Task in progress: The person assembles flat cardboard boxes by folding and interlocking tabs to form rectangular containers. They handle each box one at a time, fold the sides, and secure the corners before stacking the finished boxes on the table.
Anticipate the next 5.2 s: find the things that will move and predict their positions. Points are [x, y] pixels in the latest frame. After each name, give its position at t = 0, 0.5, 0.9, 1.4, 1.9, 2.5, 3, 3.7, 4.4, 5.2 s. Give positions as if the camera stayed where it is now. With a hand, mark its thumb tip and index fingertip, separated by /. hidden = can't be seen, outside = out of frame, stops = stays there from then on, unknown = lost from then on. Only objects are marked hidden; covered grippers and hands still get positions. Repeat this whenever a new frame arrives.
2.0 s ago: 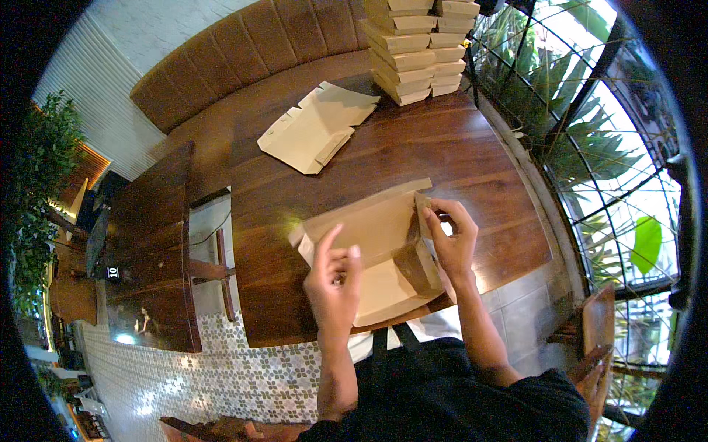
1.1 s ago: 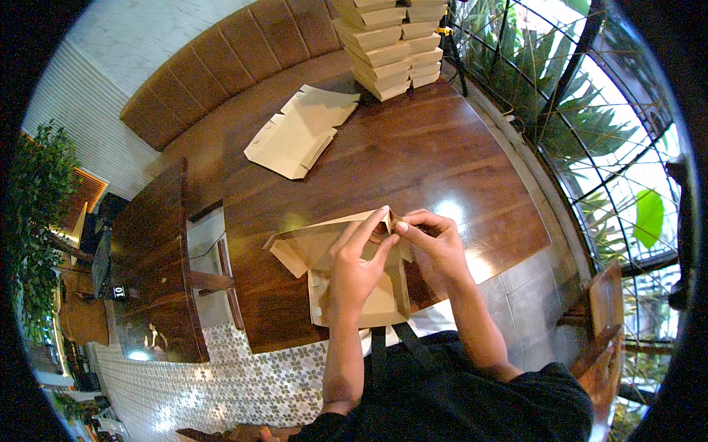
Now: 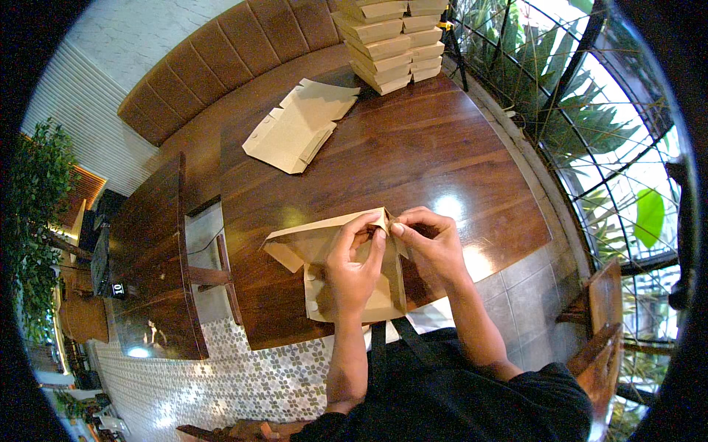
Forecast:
brown cardboard clamshell box: [346, 263] [345, 265] [344, 265] [341, 264] [345, 266] [342, 264] [343, 265] [357, 255] [336, 248] [341, 253]
left hand: [381, 231]/[373, 212] [381, 232]/[380, 218] [380, 234]/[350, 212] [383, 233]/[343, 229] [373, 223]/[339, 227] [362, 227]/[343, 211] [366, 232]/[349, 218] [366, 245]/[355, 222] [369, 208]/[366, 200] [372, 224]/[369, 216]
right hand: [394, 230]/[393, 227] [391, 230]/[392, 225] [385, 235]/[388, 221] [385, 228]/[392, 220] [386, 218]/[390, 208] [379, 231]/[375, 215] [383, 234]/[376, 219] [395, 212]/[396, 201] [383, 213]/[384, 202] [382, 227]/[377, 203]

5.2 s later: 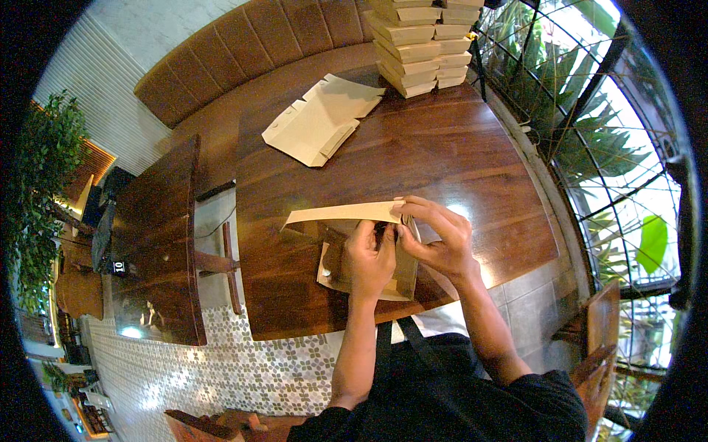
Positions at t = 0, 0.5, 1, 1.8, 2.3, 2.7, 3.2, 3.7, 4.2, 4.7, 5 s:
brown cardboard clamshell box: [360, 248] [351, 254] [366, 247] [385, 243] [398, 237] [400, 239] [412, 247] [407, 238] [408, 234] [413, 239] [416, 243]
left hand: [392, 222]/[390, 214] [386, 227]/[376, 213] [405, 255]/[405, 229] [339, 250]/[327, 243] [346, 257]/[339, 248] [354, 250]/[346, 243] [357, 249]/[349, 246] [363, 253]/[352, 251] [364, 250]/[354, 247] [364, 249]/[354, 244] [370, 252]/[361, 245]
right hand: [403, 226]/[401, 201] [393, 246]/[393, 209] [423, 208]/[416, 187] [402, 246]/[405, 230] [370, 249]/[374, 241] [367, 249]/[367, 241] [372, 247]/[371, 240] [375, 244]/[374, 239] [376, 250]/[373, 235] [380, 255]/[374, 243] [380, 250]/[379, 242]

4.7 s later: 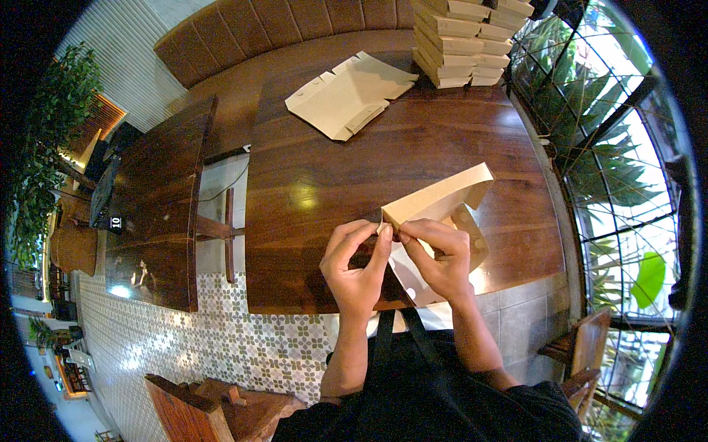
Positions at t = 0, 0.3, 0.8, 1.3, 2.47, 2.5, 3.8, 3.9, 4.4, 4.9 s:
brown cardboard clamshell box: [438, 228] [440, 232] [444, 238] [436, 226] [432, 220] [432, 221] [437, 231] [436, 228] [427, 187] [396, 180]
left hand: [387, 231]/[377, 224] [392, 235]/[383, 225] [390, 238]/[383, 224] [390, 233]/[383, 213] [383, 229]/[371, 210] [383, 228]/[372, 209] [377, 229]/[369, 209] [379, 230]/[372, 209] [384, 229]/[372, 211] [348, 188]/[333, 177]
right hand: [401, 239]/[398, 226] [402, 235]/[402, 226] [404, 237]/[406, 224] [397, 224]/[401, 223] [385, 219]/[386, 211] [384, 220]/[384, 212] [381, 223]/[384, 215] [382, 222]/[384, 212] [383, 212]/[379, 206] [397, 229]/[388, 210]

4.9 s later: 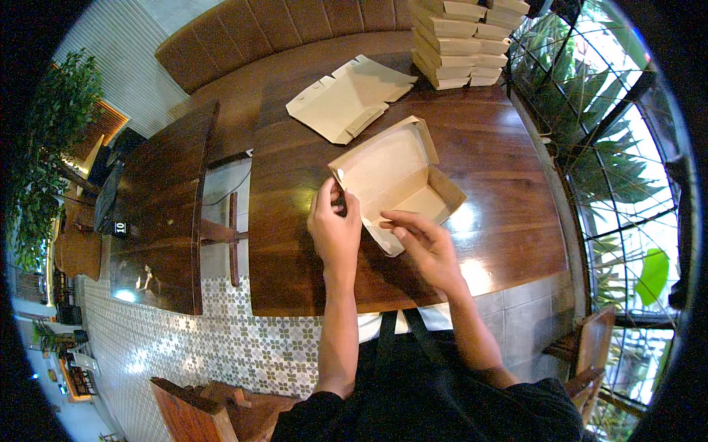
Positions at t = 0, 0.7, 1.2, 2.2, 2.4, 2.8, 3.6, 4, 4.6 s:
brown cardboard clamshell box: [396, 182] [414, 192] [411, 201] [384, 137] [387, 134] [375, 119] [359, 56] [347, 57] [382, 68]
left hand: [349, 190]/[333, 181] [376, 162]/[360, 138] [358, 173]/[354, 143] [342, 145]/[346, 136] [347, 136]/[350, 129] [331, 118]/[332, 124] [404, 124]/[341, 63] [403, 119]/[354, 79] [404, 124]/[409, 99]
right hand: [398, 230]/[388, 212] [432, 230]/[426, 220] [469, 207]/[478, 189] [422, 128]/[421, 125] [422, 126]/[421, 127] [425, 108]/[423, 104] [397, 102]/[412, 79] [392, 109]/[388, 88] [413, 97]/[412, 76]

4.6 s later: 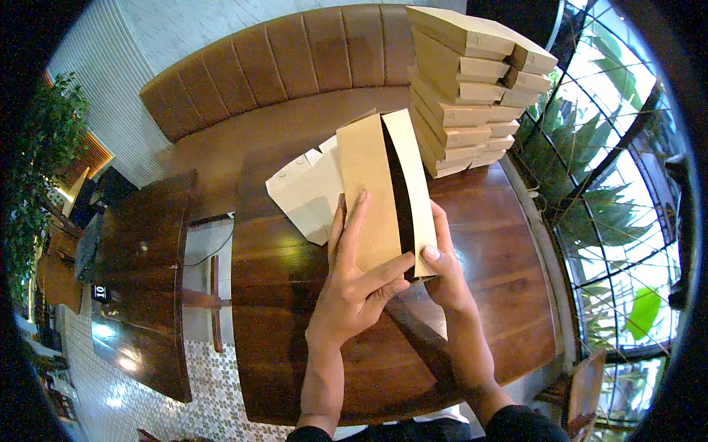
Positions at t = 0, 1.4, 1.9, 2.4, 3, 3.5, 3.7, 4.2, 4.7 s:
brown cardboard clamshell box: [384, 197] [402, 246] [402, 259] [394, 266] [388, 255] [341, 259] [319, 268] [303, 270] [329, 239]
left hand: [407, 279]/[415, 249] [416, 293]/[380, 254] [387, 310]/[349, 270] [311, 295]/[309, 247] [395, 295]/[377, 259] [317, 240]/[294, 212] [253, 235]/[254, 225] [239, 241]/[253, 231] [306, 239]/[253, 219]
right hand: [420, 250]/[416, 195] [436, 314]/[437, 215] [464, 301]/[442, 241] [497, 244]/[459, 208] [432, 299]/[398, 250] [363, 318]/[354, 233] [357, 327]/[344, 244] [363, 316]/[343, 279] [375, 299]/[391, 263]

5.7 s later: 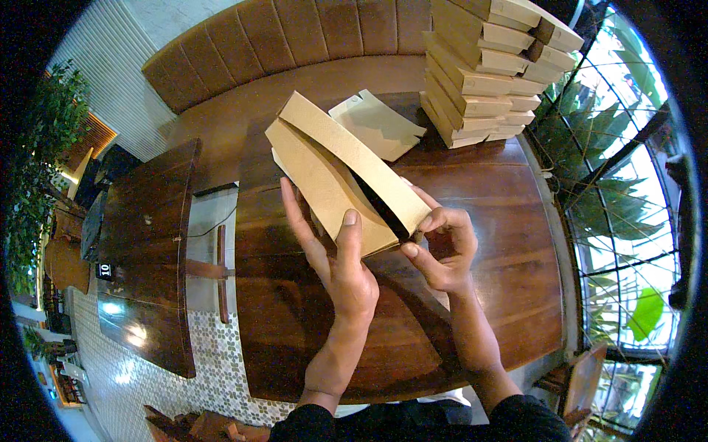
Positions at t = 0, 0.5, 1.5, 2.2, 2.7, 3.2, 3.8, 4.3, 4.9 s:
brown cardboard clamshell box: [347, 175] [357, 173] [431, 214] [422, 338] [406, 381] [422, 395] [365, 358] [397, 347] [373, 346]
left hand: [350, 213]/[284, 181] [395, 221]/[300, 181] [448, 293]/[409, 196] [417, 397]/[369, 326] outside/[350, 366] [399, 415]/[389, 379] [294, 345]/[290, 334] [303, 371]/[324, 320] [282, 359]/[308, 335]
right hand: [393, 253]/[420, 227] [401, 242]/[438, 229] [451, 266]/[444, 197] [420, 368]/[445, 299] [402, 391]/[432, 323] [444, 402]/[450, 348] [395, 384]/[401, 336] [443, 329]/[430, 308] [413, 356]/[427, 305]

